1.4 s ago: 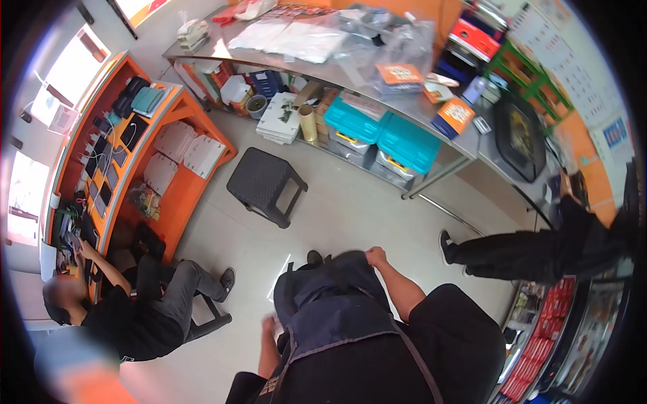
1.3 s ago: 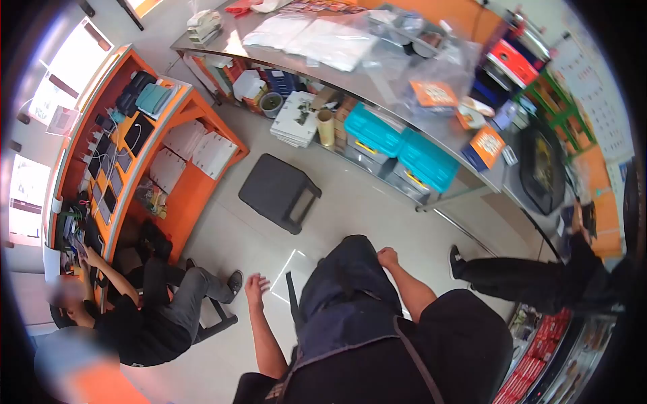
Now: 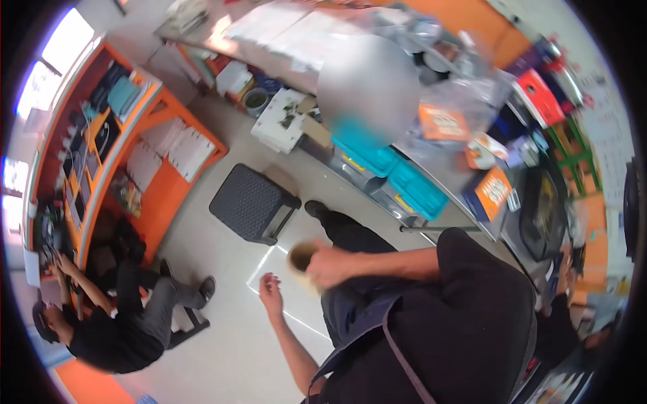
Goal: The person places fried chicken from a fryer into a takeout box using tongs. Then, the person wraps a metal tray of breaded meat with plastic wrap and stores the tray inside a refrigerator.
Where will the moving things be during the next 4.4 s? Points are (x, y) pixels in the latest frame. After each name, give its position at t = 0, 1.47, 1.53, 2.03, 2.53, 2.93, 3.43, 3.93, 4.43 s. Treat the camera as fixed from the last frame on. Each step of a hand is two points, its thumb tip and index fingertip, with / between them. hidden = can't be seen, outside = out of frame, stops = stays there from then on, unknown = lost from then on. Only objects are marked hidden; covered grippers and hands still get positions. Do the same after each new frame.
roll of plastic wrap: (306, 265) outside outside outside outside outside outside outside outside
white takeout box with green and orange sides: (485, 153) (487, 138) (490, 150) outside outside outside outside outside outside
left hand: (275, 279)/(275, 275) (394, 356)/(395, 352) (386, 370)/(387, 367) outside outside outside outside outside outside
right hand: (318, 282)/(322, 278) (527, 131)/(525, 123) (533, 152)/(529, 140) outside outside outside outside unknown

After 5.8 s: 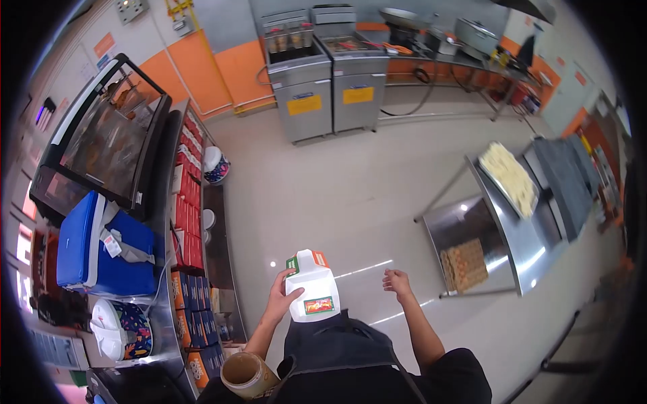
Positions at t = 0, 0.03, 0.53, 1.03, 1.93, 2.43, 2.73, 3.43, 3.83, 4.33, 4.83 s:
roll of plastic wrap: (250, 377) (249, 365) (232, 184) (237, 95) (190, 78) (186, 65) (178, 68) (185, 61) (192, 58) (211, 45) (217, 29)
white takeout box with green and orange sides: (311, 287) (310, 276) (279, 128) (251, 81) (193, 74) (172, 79) (159, 88) (160, 85) (174, 73) (215, 49) (241, 27)
metal tongs: hidden hidden hidden hidden (132, 109) (132, 109) (132, 109) (133, 99) (133, 92) (208, 31) (276, 14)
left hand: (305, 290)/(296, 269) (302, 278)/(294, 258) (275, 130)/(269, 122) (247, 82)/(240, 80) (191, 75)/(185, 77) (172, 80)/(166, 84) (160, 87)/(155, 92) (162, 84)/(159, 88) (175, 73)/(175, 74) (215, 49)/(221, 47) (239, 26)/(246, 25)
right hand: (386, 270)/(384, 275) (382, 257)/(381, 262) (349, 185)/(351, 191) (322, 138)/(325, 142) (239, 94)/(240, 98) (179, 90)/(180, 90) (155, 100)/(155, 100) (138, 111)/(138, 111) (140, 95)/(137, 94) (199, 41)/(200, 42) (273, 14)/(277, 14)

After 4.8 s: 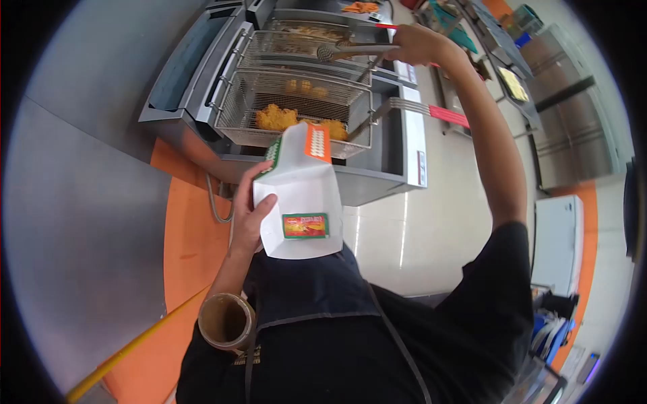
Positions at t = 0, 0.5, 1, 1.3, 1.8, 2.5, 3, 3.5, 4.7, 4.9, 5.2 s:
roll of plastic wrap: (227, 322) (320, 312) (344, 298) (348, 290) (345, 286) (346, 295) (348, 301) (338, 303) (343, 298) stops
white takeout box with green and orange sides: (300, 192) (264, 173) (263, 165) (272, 158) (269, 160) (267, 164) (269, 166) (266, 161) (256, 168) (253, 170) (251, 167)
metal tongs: (362, 50) (329, 55) (335, 28) (327, 88) (361, 2) (360, 60) (341, 82) (329, 85) (321, 45) (331, 17) (321, 81)
small fried chicken piece: (291, 86) (280, 75) (262, 59) (264, 167) (252, 186) (252, 189) (259, 183) (255, 173) (243, 192) (244, 188) (239, 195)
small fried chicken piece: (319, 92) (319, 92) (319, 92) (321, 89) (325, 84) (329, 78) (263, 142) (255, 153) (243, 175) (244, 171) (235, 166)
small fried chicken piece: (305, 87) (305, 87) (305, 87) (305, 87) (305, 87) (305, 87) (305, 87) (305, 87) (293, 66) (279, 33) (244, 158)
left hand: (276, 199)/(270, 167) (243, 188)/(224, 173) (236, 185)/(222, 175) (238, 176)/(230, 165) (235, 177)/(228, 166) (237, 184)/(226, 174) (245, 183)/(230, 174) (241, 178)/(227, 171) (231, 191)/(220, 182) (230, 193)/(217, 186) (230, 196)/(216, 188)
right hand: (388, 58)/(404, 56) (341, 55)/(348, 47) (391, 18)/(376, 3) (369, 64)/(341, 51) (410, 1)/outside (377, 46)/(374, 42) (390, 62)/(371, 49) (381, 63)/(362, 47) (342, 29)/(340, 29) (372, 11)/(362, 0) (363, 57)/(344, 45)

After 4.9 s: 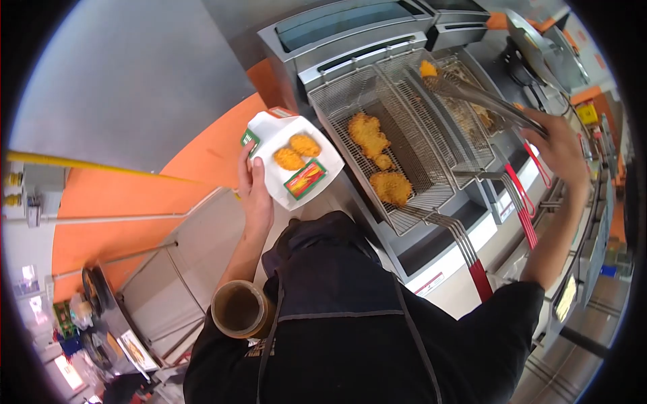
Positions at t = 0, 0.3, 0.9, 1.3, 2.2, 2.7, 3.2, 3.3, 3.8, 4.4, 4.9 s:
roll of plastic wrap: (244, 310) (246, 310) (237, 315) (212, 315) (161, 343) (163, 332) (155, 356) (154, 360) (136, 360) (115, 347) (122, 340)
white takeout box with green and orange sides: (291, 160) (292, 155) (266, 165) (234, 172) (129, 242) (119, 244) (109, 289) (107, 296) (103, 331) stops
metal tongs: (485, 101) (387, 154) (359, 135) (468, 127) (423, 121) hidden hidden hidden hidden hidden hidden
small fried chicken piece: (289, 159) (275, 160) (251, 162) (216, 171) (108, 258) (102, 260) (104, 298) (104, 304) (103, 335) (103, 331) (88, 346)
small fried chicken piece: (305, 145) (303, 137) (274, 144) (237, 154) (117, 240) (108, 243) (104, 287) (103, 294) (100, 328) (101, 326) (86, 342)
small fried chicken piece: (429, 70) (282, 149) (268, 178) (241, 185) (137, 252) (125, 253) (117, 295) (116, 302) (110, 334) (107, 331) (89, 346)
left hand: (255, 159)/(255, 143) (252, 162)/(254, 143) (226, 174)/(232, 157) (196, 185)/(202, 168) (121, 255)/(119, 248) (116, 257)/(113, 253) (112, 321)/(115, 316) (116, 334)/(120, 329) (128, 363)/(129, 356) (130, 372)/(131, 366) (133, 359)/(134, 358)
right hand: (524, 135)/(526, 115) (455, 173)/(452, 144) (421, 148)/(417, 111) (492, 152)/(503, 141) (430, 130)/(444, 128) (152, 192)/(161, 193) (102, 278)/(109, 282) (99, 284)/(106, 288) (94, 322)/(100, 325) (97, 323)/(101, 320) (114, 354)/(117, 353)

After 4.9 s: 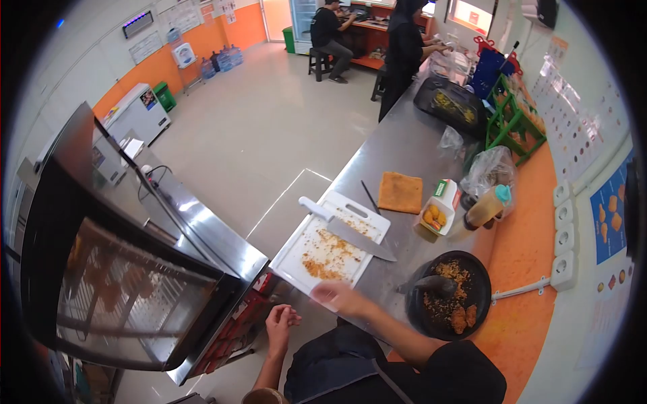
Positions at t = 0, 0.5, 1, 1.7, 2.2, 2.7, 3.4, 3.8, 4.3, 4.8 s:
roll of plastic wrap: (263, 398) outside outside outside (80, 376) (63, 349) hidden hidden hidden hidden
left hand: (281, 308)/(284, 306) (195, 384)/(194, 380) outside outside (82, 380)/(85, 380) (66, 355)/(66, 356) unknown
right hand: (321, 300)/(321, 296) outside outside (98, 402)/(98, 402) (69, 361)/(71, 360) (54, 332)/(59, 334) unknown

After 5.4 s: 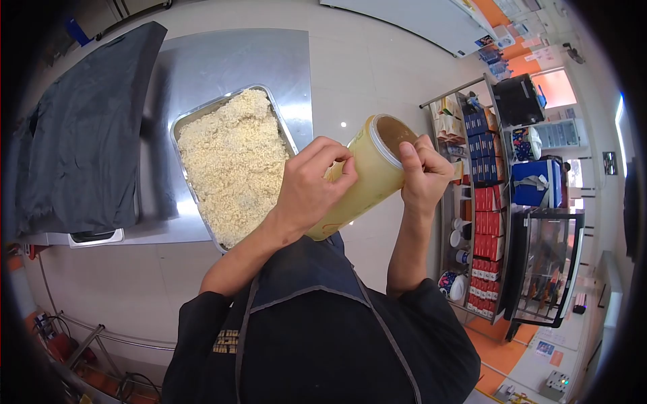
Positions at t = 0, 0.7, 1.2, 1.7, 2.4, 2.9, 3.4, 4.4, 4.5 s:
left hand: (348, 161)/(348, 155) (342, 161)/(343, 154) (343, 160)/(344, 141) (358, 156)/(359, 138) (355, 146)/(354, 132) (354, 149)/(351, 133) (350, 152)/(347, 132) (336, 155)/(331, 153) (333, 155)/(328, 153)
right hand: (397, 145)/(411, 170) (382, 150)/(402, 173) (385, 156)/(407, 174) (408, 143)/(423, 161) (402, 135)/(419, 154) (398, 133)/(416, 152) (394, 131)/(412, 151) (375, 138)/(396, 158) (374, 138)/(394, 159)

